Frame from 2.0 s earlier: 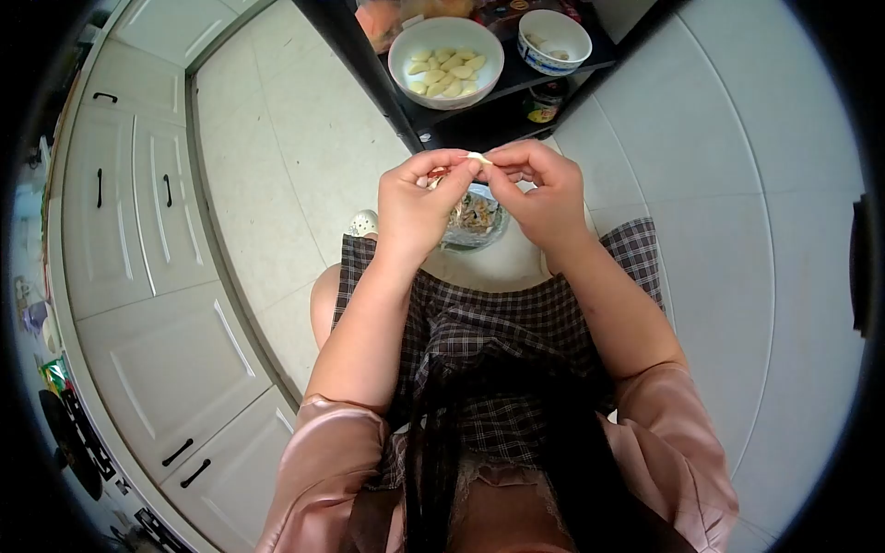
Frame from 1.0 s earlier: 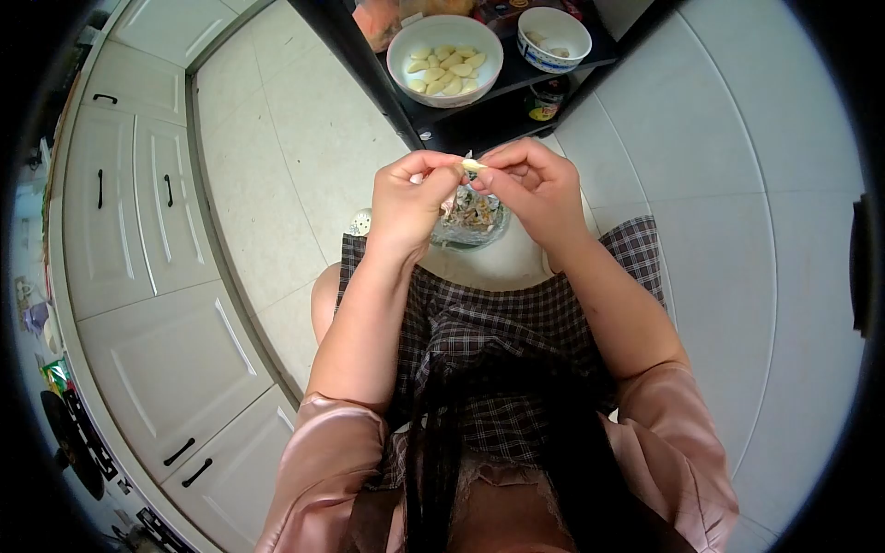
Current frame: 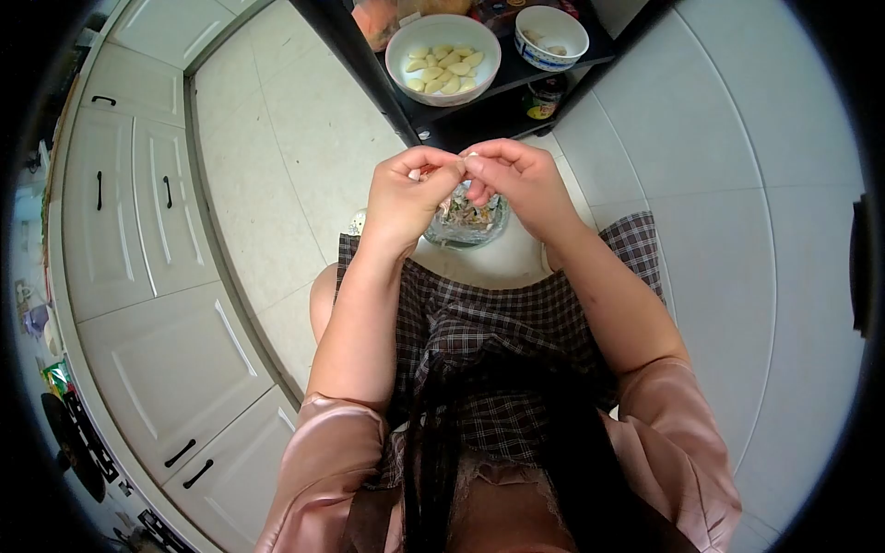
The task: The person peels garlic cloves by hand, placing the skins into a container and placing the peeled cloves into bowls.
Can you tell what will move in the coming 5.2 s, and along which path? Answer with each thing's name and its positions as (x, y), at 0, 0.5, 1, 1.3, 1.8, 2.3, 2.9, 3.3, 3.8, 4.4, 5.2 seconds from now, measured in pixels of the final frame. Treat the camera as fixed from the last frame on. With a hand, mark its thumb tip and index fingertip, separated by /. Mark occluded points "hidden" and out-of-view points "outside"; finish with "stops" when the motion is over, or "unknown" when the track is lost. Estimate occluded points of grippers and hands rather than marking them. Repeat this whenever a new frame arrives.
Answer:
garlic clove: (467, 162) (479, 144) (471, 162) (473, 155) (473, 159) (470, 162) (476, 153) (469, 162) (486, 140) hidden hidden
handful of unpeeled garlic cloves: (416, 174) (425, 184) (412, 178) (418, 179) (423, 181) (429, 183) (416, 177) (417, 178) (429, 185) (442, 181) (431, 190)
left hand: (459, 166)/(461, 167) (461, 181)/(458, 182) (462, 170)/(461, 167) (462, 164)/(465, 164) (467, 164)/(465, 161) (464, 171)/(465, 168) (449, 168)/(451, 166) (459, 163)/(458, 160) (459, 168)/(459, 171) (441, 141)/(454, 155) (465, 184)/(464, 179)
right hand: (474, 165)/(465, 159) (489, 149)/(474, 137) (478, 174)/(467, 154) (478, 167)/(468, 155) (481, 168)/(476, 148) (483, 172)/(479, 154) (482, 160)/(473, 146) (472, 170)/(464, 153) (491, 138)/(484, 136) (471, 136)/(468, 109) (493, 141)/(476, 132)

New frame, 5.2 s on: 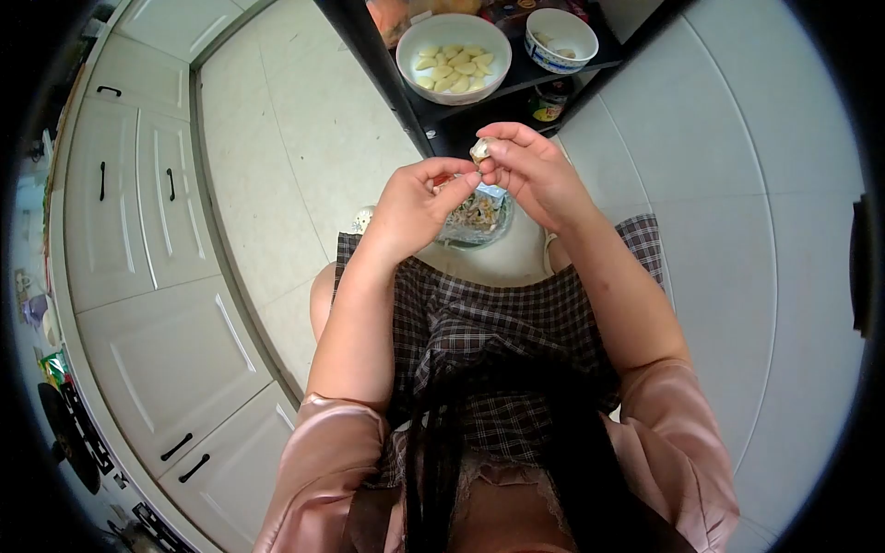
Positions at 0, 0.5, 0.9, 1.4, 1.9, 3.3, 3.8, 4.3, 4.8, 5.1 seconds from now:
garlic clove: (480, 151) (493, 172) (508, 177) (478, 154) (475, 155) (470, 154) (466, 161) (480, 144) (474, 155) (473, 156)
handful of unpeeled garlic cloves: (438, 187) (435, 184) (433, 182) (423, 179) (418, 177) (425, 174) (421, 174) (416, 172) (421, 174) (426, 178)
left hand: (473, 182)/(471, 176) (468, 191)/(475, 172) (460, 179)/(458, 178) (466, 166)/(468, 169) (463, 162)/(465, 164) (458, 163)/(460, 160) (453, 165)/(454, 164) (448, 161)/(451, 155) (463, 162)/(461, 156) (467, 167)/(465, 162)
right hand: (501, 139)/(484, 130) (467, 182)/(463, 174) (482, 183)/(486, 184) (489, 154)/(473, 145) (481, 172)/(473, 144) (475, 167)/(462, 145) (474, 169)/(458, 153) (488, 151)/(476, 126) (474, 173)/(467, 145) (482, 171)/(471, 140)

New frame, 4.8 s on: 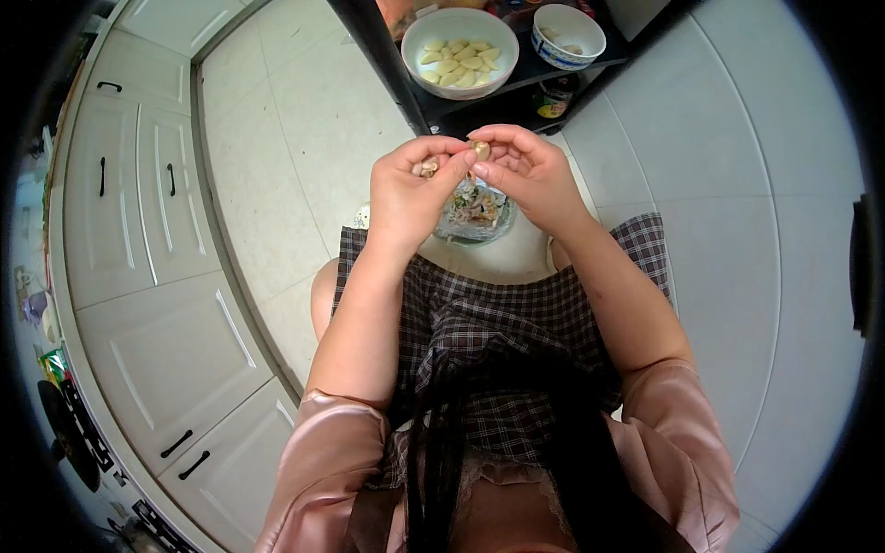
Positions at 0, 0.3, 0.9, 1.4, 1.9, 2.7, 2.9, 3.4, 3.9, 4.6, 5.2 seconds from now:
garlic clove: (480, 151) (479, 151) (493, 137) (480, 149) (478, 152) (488, 144) (489, 138) (492, 147) hidden hidden hidden
garlic clove: hidden hidden hidden hidden hidden hidden hidden hidden (457, 180) (483, 144) (485, 147)
handful of unpeeled garlic cloves: (426, 169) (430, 173) (428, 170) (430, 169) (432, 176) (419, 167) (422, 168) (429, 178) (457, 190) (427, 171) (432, 174)
left hand: (469, 157)/(466, 151) (473, 163)/(470, 157) (456, 167)/(454, 165) (465, 156)/(463, 147) (465, 161)/(466, 158) (454, 156)/(456, 156) (462, 162)/(462, 160) (418, 125)/(447, 141) (436, 130)/(472, 146) (475, 154)/(475, 149) (477, 159)/(479, 159)
right hand: (480, 169)/(472, 140) (488, 166)/(477, 135) (495, 149)/(488, 120) (487, 162)/(474, 135) (491, 164)/(478, 139) (495, 146)/(478, 131) (501, 144)/(483, 122) (492, 151)/(483, 141) (469, 182)/(459, 166) (496, 160)/(488, 136) (495, 159)/(496, 145)

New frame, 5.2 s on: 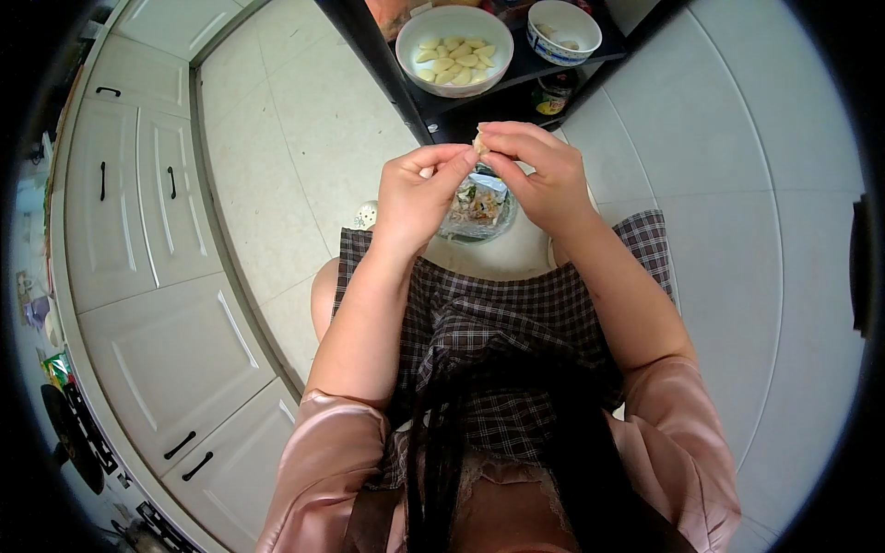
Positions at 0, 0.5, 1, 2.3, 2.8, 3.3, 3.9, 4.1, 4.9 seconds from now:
garlic clove: (480, 144) (475, 147) (480, 153) (482, 142) (479, 144) (482, 153) (491, 138) (483, 146) (472, 164)
left hand: (472, 156)/(475, 156) (459, 159)/(464, 160) (472, 156)/(470, 153) (466, 153)/(463, 155) (469, 153)/(469, 152) (472, 160)/(473, 162) (458, 164)/(459, 162) (462, 159)/(459, 153) (462, 169)/(460, 167)
right hand: (491, 156)/(491, 141) (487, 152)/(481, 142) (484, 154)/(472, 135) (493, 142)/(472, 126) (484, 162)/(477, 131) (487, 163)/(485, 145) (494, 148)/(487, 126) (486, 164)/(480, 139) (483, 167)/(476, 153)

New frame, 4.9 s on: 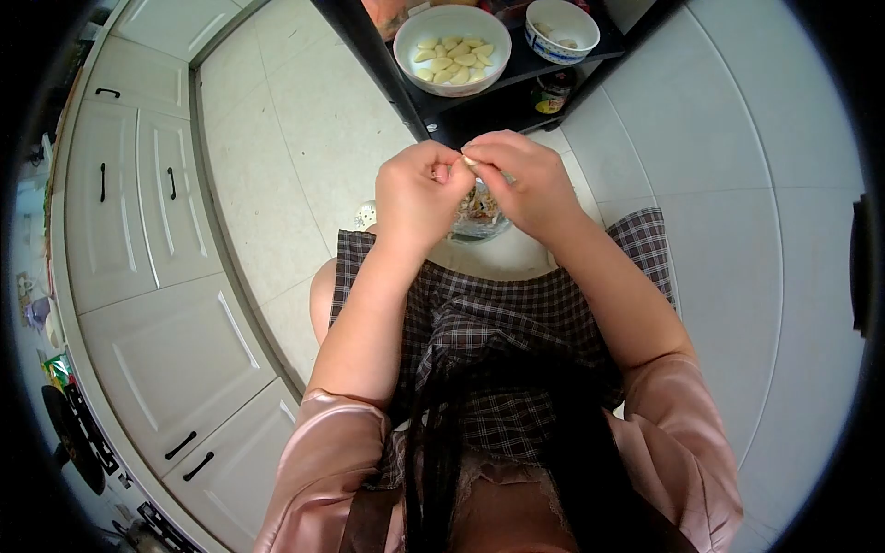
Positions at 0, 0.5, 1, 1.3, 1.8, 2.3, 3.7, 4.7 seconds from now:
garlic clove: (470, 162) (482, 144) (484, 143) (484, 148) (496, 122) hidden hidden hidden
handful of unpeeled garlic cloves: (438, 173) (422, 169) (405, 164) (393, 162) (424, 168) (452, 174) (444, 169) (434, 174)
left hand: (461, 167)/(459, 165) (447, 153)/(454, 153) (437, 151)/(442, 148) (422, 140)/(429, 142) (454, 171)/(452, 176) (427, 125)/(475, 141) (474, 154)/(475, 144) (472, 157)/(471, 153)
right hand: (482, 165)/(474, 151) (487, 148)/(475, 133) (494, 147)/(481, 125) (492, 159)/(482, 127) (502, 127)/(498, 112) (497, 115)/(489, 89) (496, 133)/(478, 128) (494, 139)/(475, 131)

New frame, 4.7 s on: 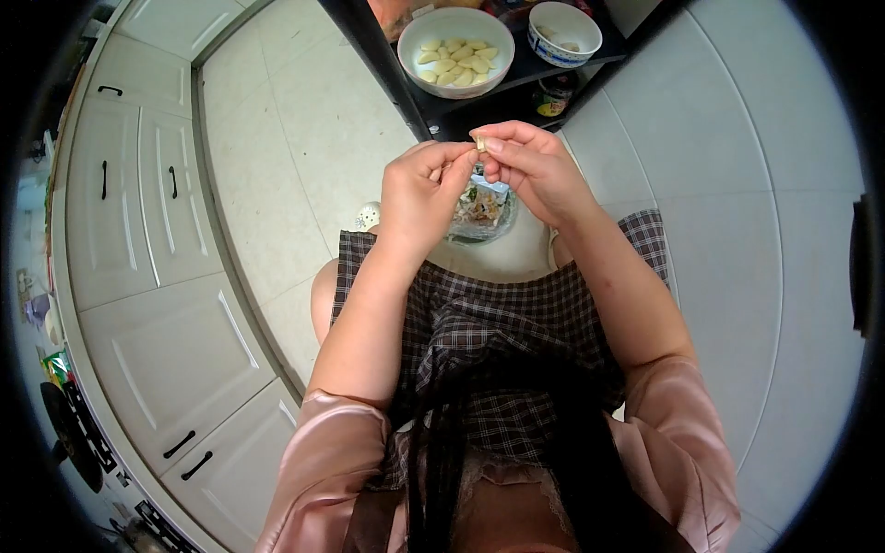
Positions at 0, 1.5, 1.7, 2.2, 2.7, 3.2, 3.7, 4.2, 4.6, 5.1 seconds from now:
left hand: (474, 159)/(472, 155) (468, 166)/(466, 164) (467, 167)/(467, 169) (454, 150)/(458, 153) (463, 152)/(464, 156) (467, 155)/(471, 156) (463, 148)/(470, 150) (470, 154)/(474, 154) (464, 152)/(474, 163) (477, 172)/(477, 172)
right hand: (495, 141)/(476, 133) (487, 155)/(482, 141) (486, 156)/(481, 142) (487, 154)/(479, 146) (487, 151)/(483, 142) (484, 152)/(472, 140) (486, 136)/(464, 136) (496, 133)/(471, 140) (503, 125)/(481, 133) (495, 131)/(485, 134)

